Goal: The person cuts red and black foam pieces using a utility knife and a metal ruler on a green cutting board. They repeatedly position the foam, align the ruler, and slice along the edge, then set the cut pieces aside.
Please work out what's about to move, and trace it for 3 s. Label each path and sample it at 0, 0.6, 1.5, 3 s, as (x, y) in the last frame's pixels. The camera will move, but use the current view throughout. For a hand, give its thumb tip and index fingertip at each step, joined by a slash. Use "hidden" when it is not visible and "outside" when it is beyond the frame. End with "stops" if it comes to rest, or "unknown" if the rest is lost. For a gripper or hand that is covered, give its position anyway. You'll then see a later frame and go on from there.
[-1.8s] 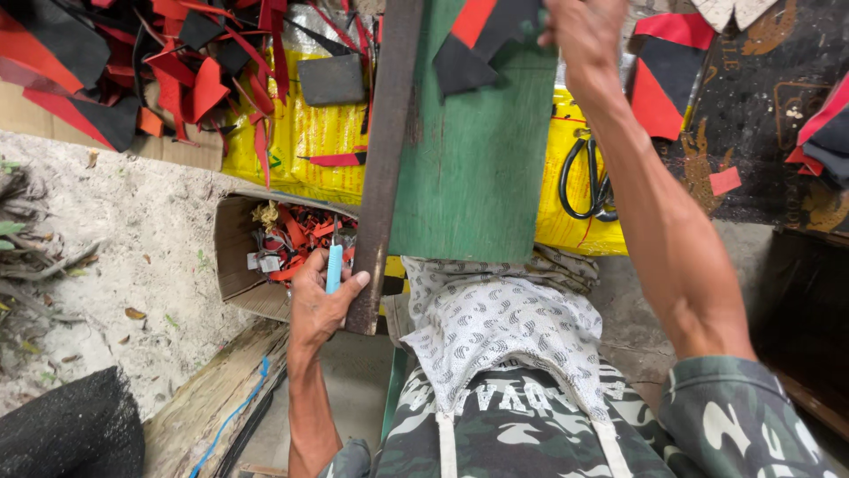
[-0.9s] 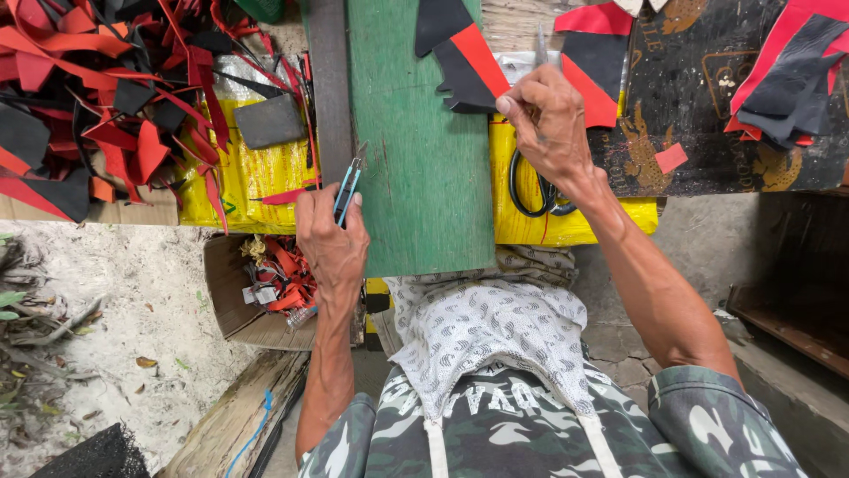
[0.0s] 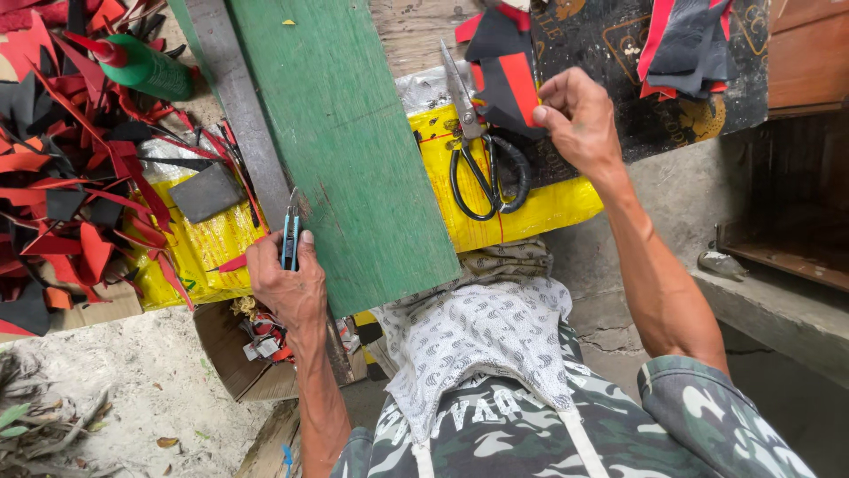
light blue utility knife: (291, 236) (292, 256) (319, 254) (290, 251)
black foam piece with red stripe: (505, 77) (511, 106) stops
orange, black and red foam piece: hidden hidden outside (345, 98)
left hand: (307, 233)/(288, 237) (304, 251)/(292, 254) (340, 250)/(327, 267) (317, 244)/(302, 251)
right hand: (537, 107)/(546, 92) (445, 34)/(441, 19) outside (378, 161)/(337, 104)

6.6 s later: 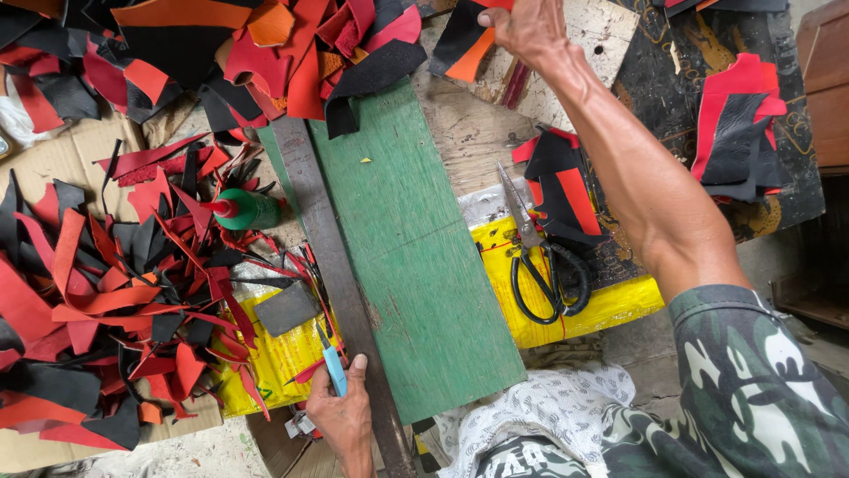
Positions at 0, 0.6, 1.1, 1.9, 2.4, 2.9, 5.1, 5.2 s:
orange, black and red foam piece: (471, 29) (459, 37) (461, 48) (458, 50) (460, 36) (459, 50) (477, 39) (474, 38)
right hand: (486, 5)/outside (470, 67)/(461, 45) (485, 82)/(465, 63) (466, 99)/(466, 58) (471, 63)/(472, 54) (460, 103)/(456, 51) (487, 42)/(507, 6) (487, 39)/(509, 13)

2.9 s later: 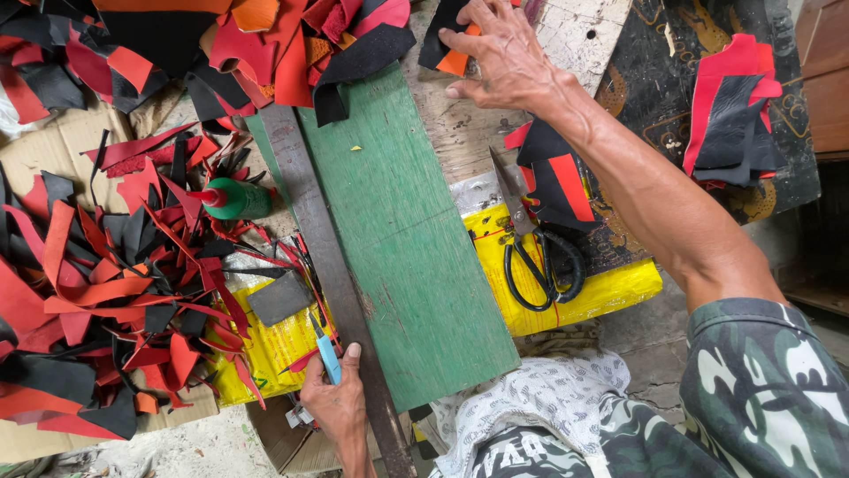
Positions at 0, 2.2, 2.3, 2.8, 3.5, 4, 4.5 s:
light blue utility knife: (328, 355) (335, 356) (332, 354) (327, 333) (344, 376) (327, 393) (386, 358)
long dark metal ruler: (332, 281) (332, 281) (332, 281) (332, 281) (327, 310) (311, 354) (363, 289)
orange, black and red foam piece: (454, 35) (472, 23) (469, 23) (493, 42) (409, 187) (367, 194) (372, 189)
left hand: (352, 345)/(341, 354) (360, 346)/(348, 354) (358, 345)/(347, 354) (351, 324)/(340, 340) (368, 372)/(362, 377) (353, 388)/(359, 381) (404, 348)/(410, 360)
right hand: (455, 90)/(450, 36) (483, 27)/outside (483, 24)/outside (495, 67)/(512, 14) (441, 205)/(436, 169) (395, 201)/(390, 170) (394, 193)/(381, 163)

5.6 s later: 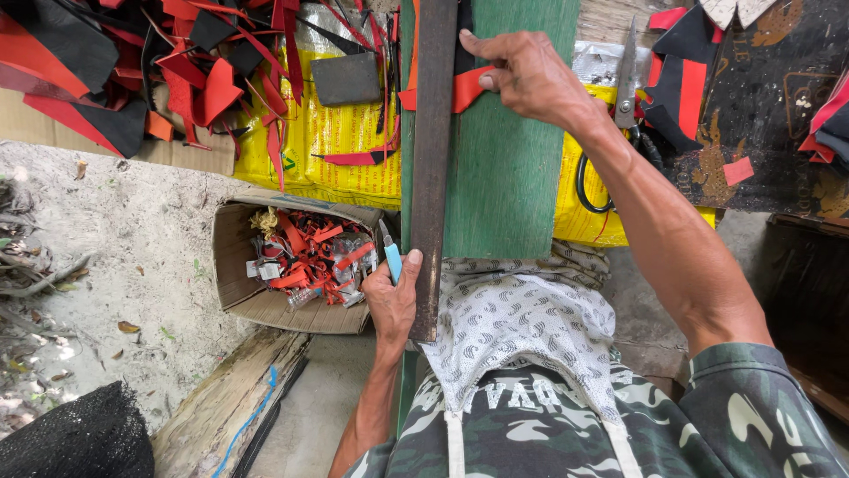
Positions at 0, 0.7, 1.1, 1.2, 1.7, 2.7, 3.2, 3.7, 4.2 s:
orange, black and red foam piece: (462, 61) (462, 64) (463, 65) (463, 66) (464, 67) (470, 75) stops
left hand: (414, 254)/(418, 268) (416, 253)/(421, 269) (416, 254)/(422, 274) (416, 254)/(422, 275) (418, 252)/(418, 281) (427, 264)/(425, 291) (427, 265)/(423, 292) (425, 267)/(419, 298) (424, 265)/(414, 301)
right hand: (485, 76)/(467, 30) (488, 82)/(468, 38) (489, 85)/(468, 40) (490, 86)/(469, 40) (492, 90)/(471, 41) (474, 96)/(465, 1) (490, 35)/(491, 33) (467, 96)/(467, 21) (470, 96)/(460, 18)

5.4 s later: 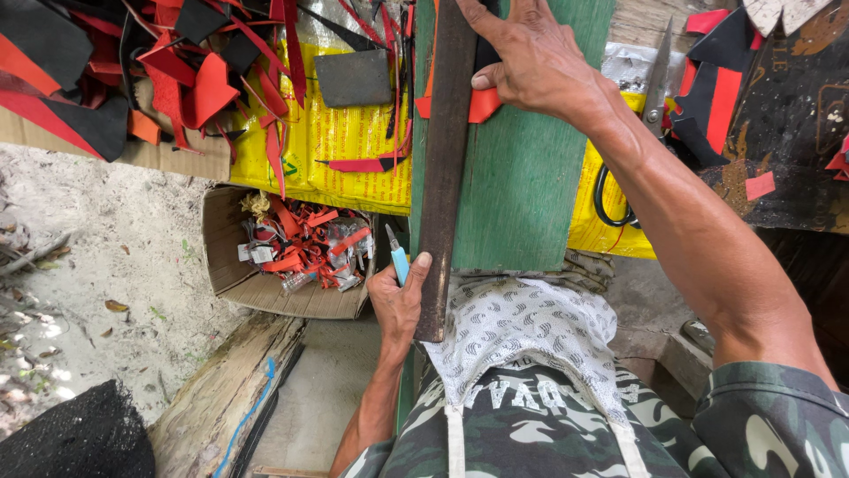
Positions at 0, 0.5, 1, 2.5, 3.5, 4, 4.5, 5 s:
light blue utility knife: (399, 263) (362, 254) (358, 174) (411, 34) (411, 55) (411, 97) (412, 112) (404, 175)
long dark metal ruler: (446, 143) (444, 142) (438, 147) (427, 156) stops
orange, black and red foam piece: (480, 64) (472, 64) (469, 75) (455, 87) (455, 46) stops
left hand: (424, 256)/(417, 289) (382, 246)/(385, 252) (341, 139)/(362, 141) (409, 27)/(416, 24) (411, 52)/(418, 88) (412, 98)/(418, 112) (412, 122)/(414, 137) (403, 177)/(410, 169)
right hand: (475, 87)/outside (450, 106)/outside (448, 121)/(452, 2) (441, 136)/(433, 12) (440, 131)/(433, 1) (439, 128)/outside (435, 131)/(434, 7) (436, 127)/(438, 6)

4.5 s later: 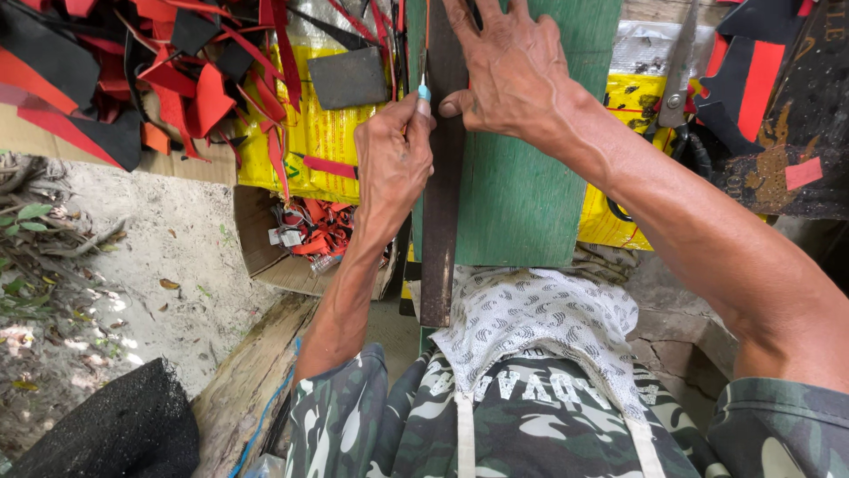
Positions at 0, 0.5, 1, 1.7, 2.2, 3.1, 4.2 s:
light blue utility knife: (423, 96) (416, 162) (420, 11) (420, 35) (422, 98) (421, 17) (422, 50)
orange, black and red foam piece: (472, 21) (470, 21) (468, 60) (467, 18) (471, 24) (470, 55) (471, 20)
left hand: (423, 107)/(427, 121) (414, 165)/(423, 155) (419, 13)/outside (416, 36)/(424, 66) (419, 103)/(422, 105) (418, 25)/(428, 12) (418, 49)/(422, 71)

